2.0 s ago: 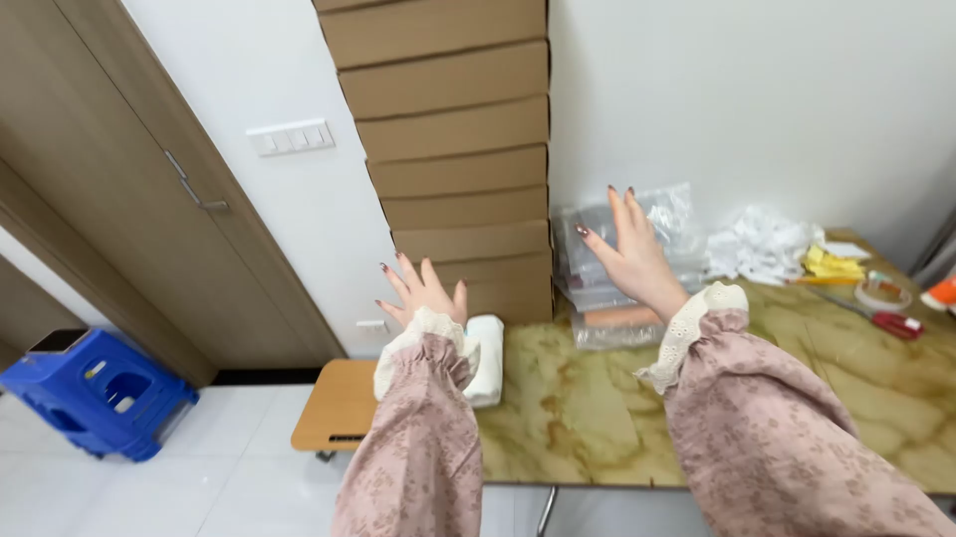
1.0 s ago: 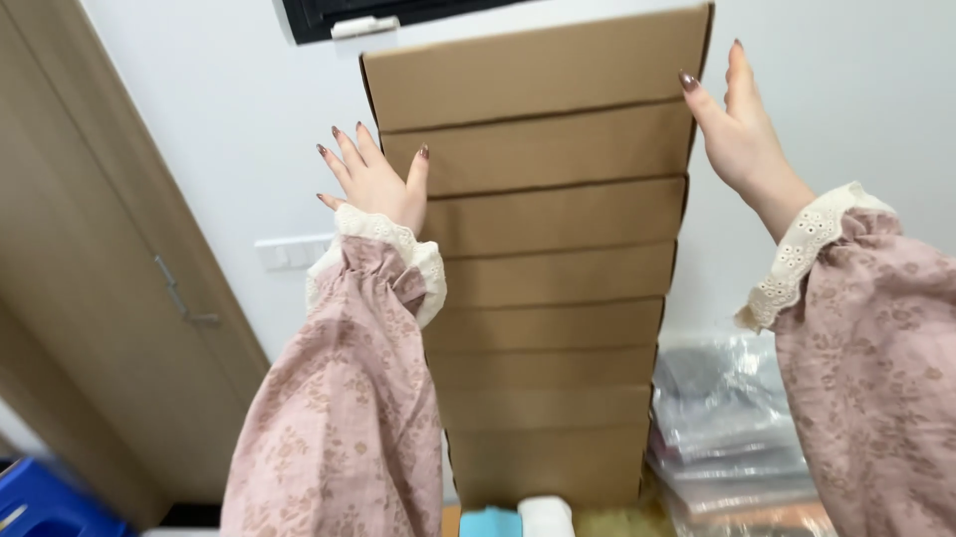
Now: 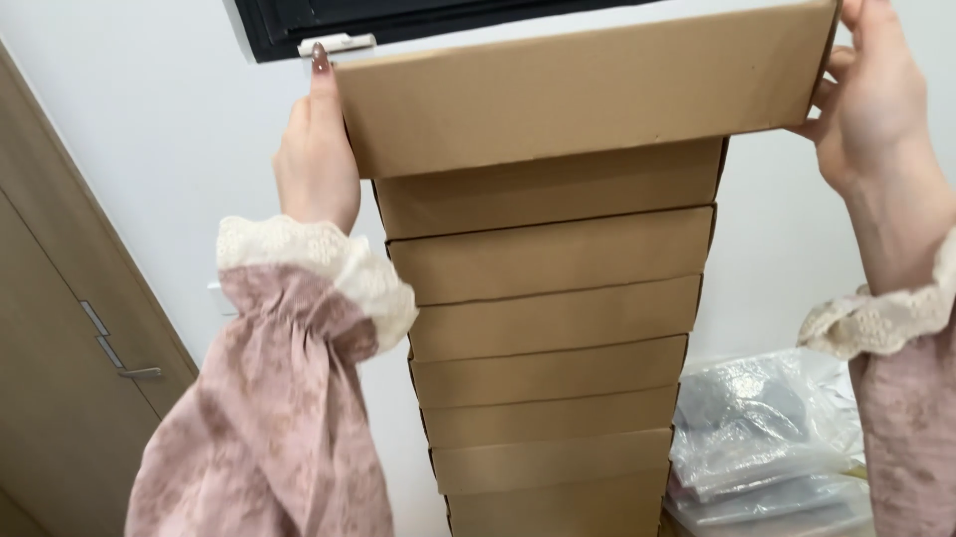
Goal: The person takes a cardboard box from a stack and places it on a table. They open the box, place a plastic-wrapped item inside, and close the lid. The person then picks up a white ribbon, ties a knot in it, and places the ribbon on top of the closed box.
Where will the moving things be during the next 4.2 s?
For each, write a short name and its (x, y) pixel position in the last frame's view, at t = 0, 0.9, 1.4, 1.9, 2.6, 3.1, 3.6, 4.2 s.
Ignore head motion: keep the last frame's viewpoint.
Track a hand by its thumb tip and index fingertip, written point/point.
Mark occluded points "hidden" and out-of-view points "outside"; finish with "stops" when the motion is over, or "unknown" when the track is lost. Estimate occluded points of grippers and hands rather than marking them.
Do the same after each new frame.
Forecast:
brown cardboard box: (583, 92) (624, 156) (622, 204) (650, 364) outside outside outside outside
left hand: (312, 57)/(356, 109) (279, 208)/(360, 160) (421, 290)/(417, 260) (473, 505)/(445, 446) outside outside outside outside
right hand: outside/(813, 7) outside/(847, 72) (849, 203)/(794, 218) (891, 381)/(864, 361) outside outside outside outside

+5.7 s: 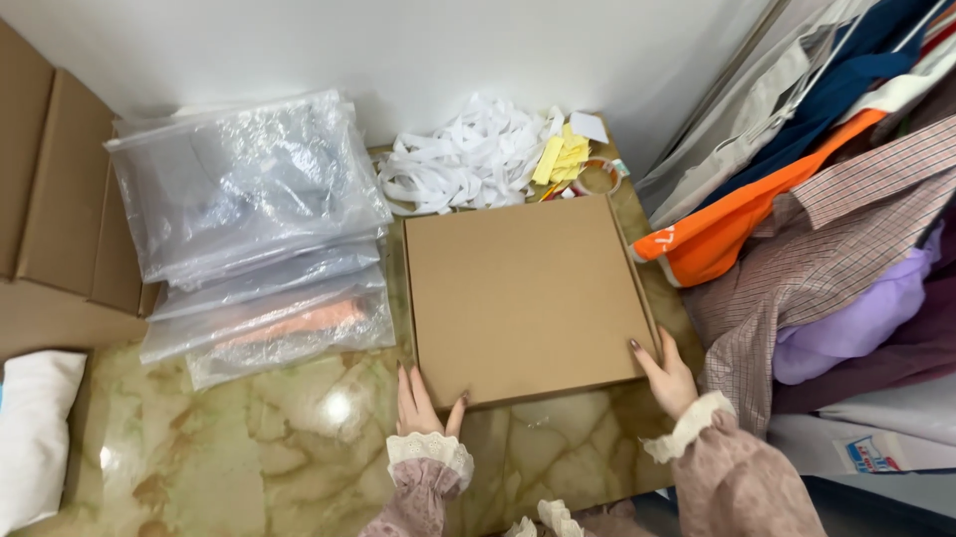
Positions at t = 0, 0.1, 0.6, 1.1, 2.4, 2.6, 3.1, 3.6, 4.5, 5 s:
brown cardboard box: (526, 301) (526, 301) (521, 303) (523, 302) (532, 308) (537, 300) (533, 290) (538, 288) (530, 284) (528, 282)
left hand: (461, 400)/(413, 369) (450, 400)/(405, 384) (432, 402)/(417, 406) (423, 402)/(418, 401) (466, 461)/(421, 430) (443, 457)/(415, 437) (406, 416)/(402, 401) (411, 410)/(406, 408) (451, 398)/(443, 378) (397, 393)/(380, 376)
right hand: (637, 343)/(660, 326) (638, 355)/(645, 354) (638, 351)/(641, 350) (646, 352)/(665, 349) (666, 354)/(666, 349) (664, 350)/(654, 345) (690, 383)/(683, 320) (615, 356)/(589, 330) (591, 316)/(585, 312) (587, 314)/(581, 310)

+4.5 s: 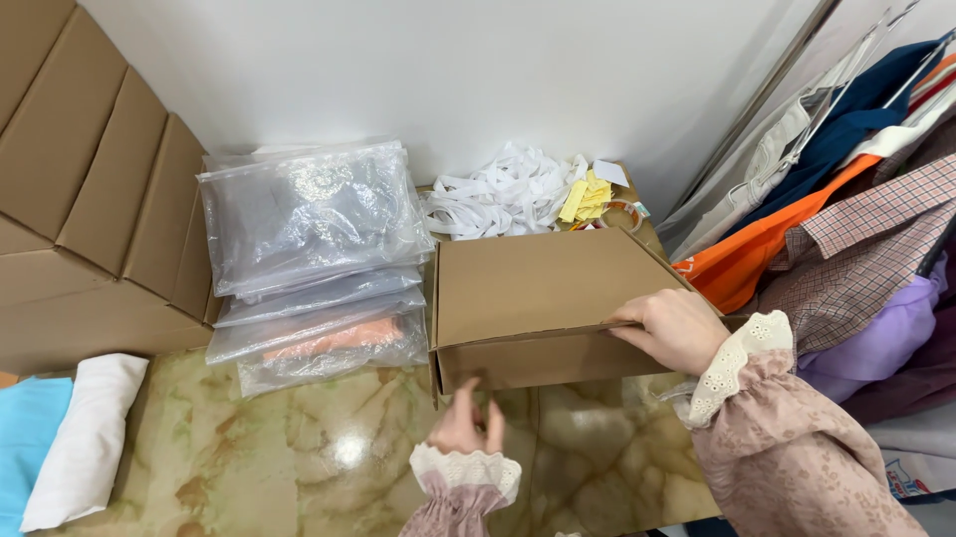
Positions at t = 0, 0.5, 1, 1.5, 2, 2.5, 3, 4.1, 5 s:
brown cardboard box: (556, 306) (553, 304) (554, 308) (554, 321) (548, 273) (543, 241) (538, 232) stops
gray garment in clear plastic bag: (314, 216) (314, 216) (314, 216) (314, 216) (314, 216) (314, 216) (314, 216) (310, 226) (313, 253)
left hand: (485, 399)/(478, 380) (435, 394)/(419, 379) (427, 372)/(427, 369) (442, 416)/(437, 404) (500, 419)/(479, 412) (503, 422)/(484, 403) (512, 419)/(491, 393) (230, 290)/(230, 301) (244, 314)/(241, 322)
right hand: (614, 328)/(609, 326) (611, 326)/(604, 324) (614, 331)/(607, 330) (627, 294)/(630, 290) (612, 116)/(634, 113) (535, 125)/(566, 63) (523, 301)/(515, 282) (397, 235)/(408, 247) (390, 241)/(396, 246)

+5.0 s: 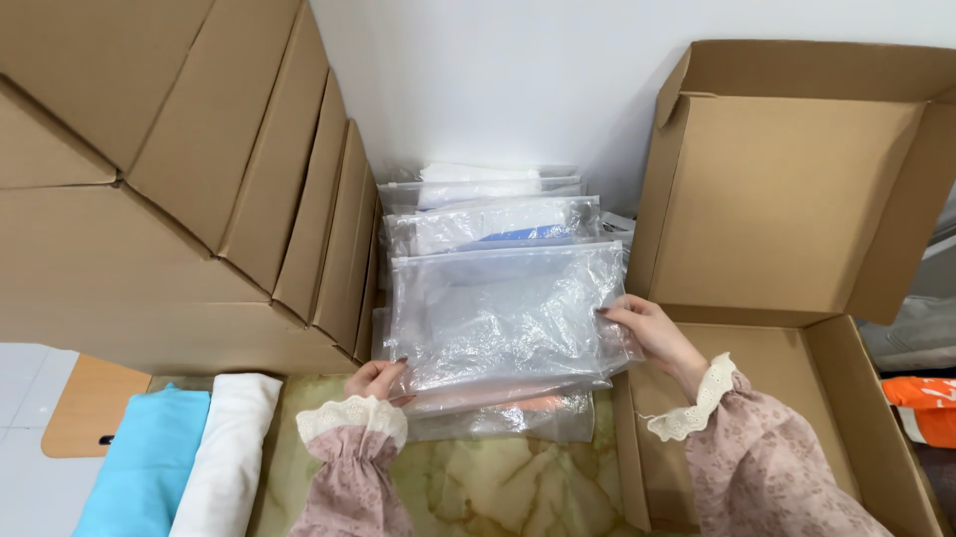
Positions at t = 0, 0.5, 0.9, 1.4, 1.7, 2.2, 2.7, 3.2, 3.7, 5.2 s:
brown cardboard box: (754, 316) (754, 316) (754, 316) (754, 316) (754, 316) (754, 316) (754, 316) (754, 316) (737, 304) (844, 497)
gray garment in clear plastic bag: (508, 315) (519, 328) (528, 356) (527, 360) (526, 368) (756, 443) (736, 395) (746, 396) (747, 404) hidden
left hand: (409, 364)/(401, 369) (424, 378)/(392, 358) (429, 400)/(402, 391) (443, 353)/(426, 368) (445, 365)/(439, 377) (661, 414)/(658, 437) (668, 387)/(632, 365) (719, 403)/(700, 361) (652, 232)/(627, 235) outside/(694, 534)
right hand: (602, 314)/(606, 320) (602, 318)/(605, 317) (615, 331)/(621, 335) (604, 331)/(606, 332) (623, 344)/(621, 337) (872, 412)/(863, 411) (851, 389)/(863, 366) (831, 392)/(831, 366) (886, 252)/(891, 262) outside

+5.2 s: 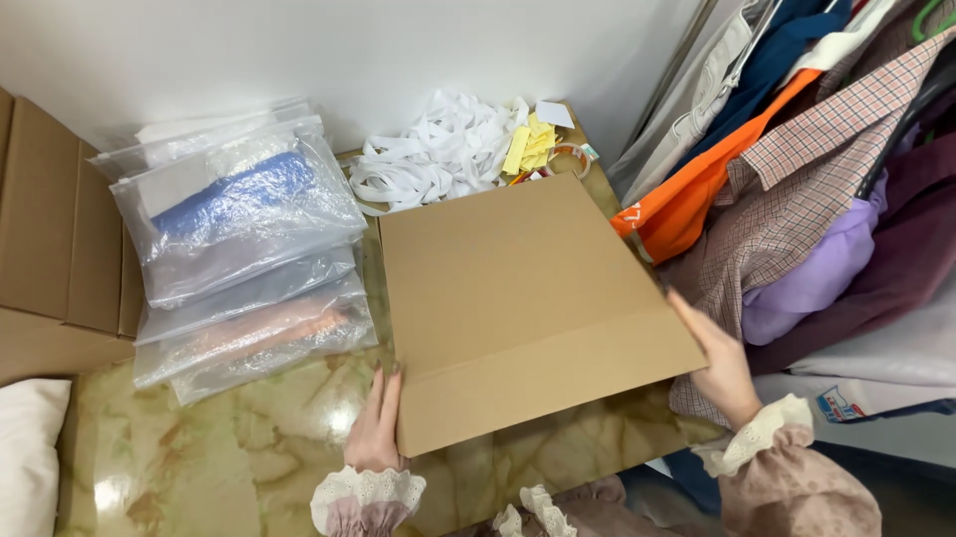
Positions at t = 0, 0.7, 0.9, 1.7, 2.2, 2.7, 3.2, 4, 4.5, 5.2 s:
brown cardboard box: (523, 306) (508, 300) (506, 298) (518, 264) (493, 223) (489, 219) (486, 217) (490, 203) (503, 229) (499, 293)
left hand: (412, 421)/(394, 370) (402, 418)/(426, 356) (432, 355)/(382, 340) (305, 307)/(306, 271) (317, 234)/(330, 275) (315, 230)/(314, 274) (304, 176)/(284, 136) (431, 173)/(422, 144) (390, 226)/(360, 213) (428, 372)/(398, 345)
right hand: (689, 349)/(673, 294) (622, 312)/(639, 293) (602, 309)/(617, 294) (726, 200)/(679, 199) (661, 146)/(686, 195) (661, 137)/(691, 185) (656, 157)/(659, 189) (444, 168)/(443, 134) (598, 189)/(628, 147) (613, 335)/(641, 286)

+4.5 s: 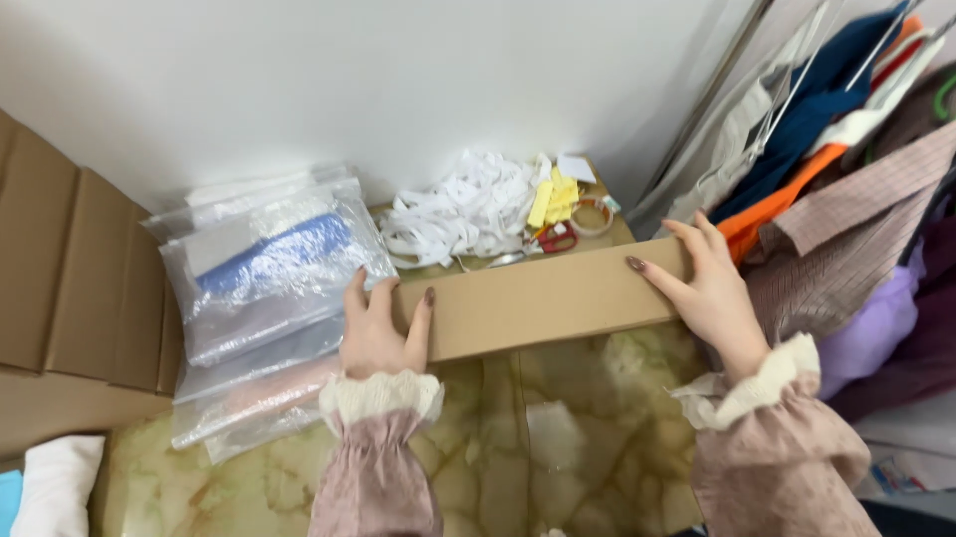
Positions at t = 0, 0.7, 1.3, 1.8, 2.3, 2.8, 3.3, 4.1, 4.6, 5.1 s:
brown cardboard box: (541, 298) (532, 353) (537, 356) (529, 355) (532, 354) (539, 360) (555, 397) (553, 383) (554, 372) (554, 372)
left hand: (432, 298)/(402, 284) (465, 440)/(434, 410) (509, 368)/(483, 335) (471, 417)/(437, 383) (464, 412)/(415, 391) (467, 422)/(426, 416) (485, 477)/(443, 475) (488, 492)/(432, 461) (472, 441)/(444, 397) (483, 396)/(445, 386)
right hand: (637, 264)/(664, 222) (649, 399)/(675, 348) (513, 349)/(524, 308) (601, 374)/(622, 336) (607, 342)/(647, 316) (625, 362)/(641, 367) (648, 407)/(659, 406) (630, 410)/(677, 385) (520, 281)/(539, 271) (495, 233)/(499, 236)

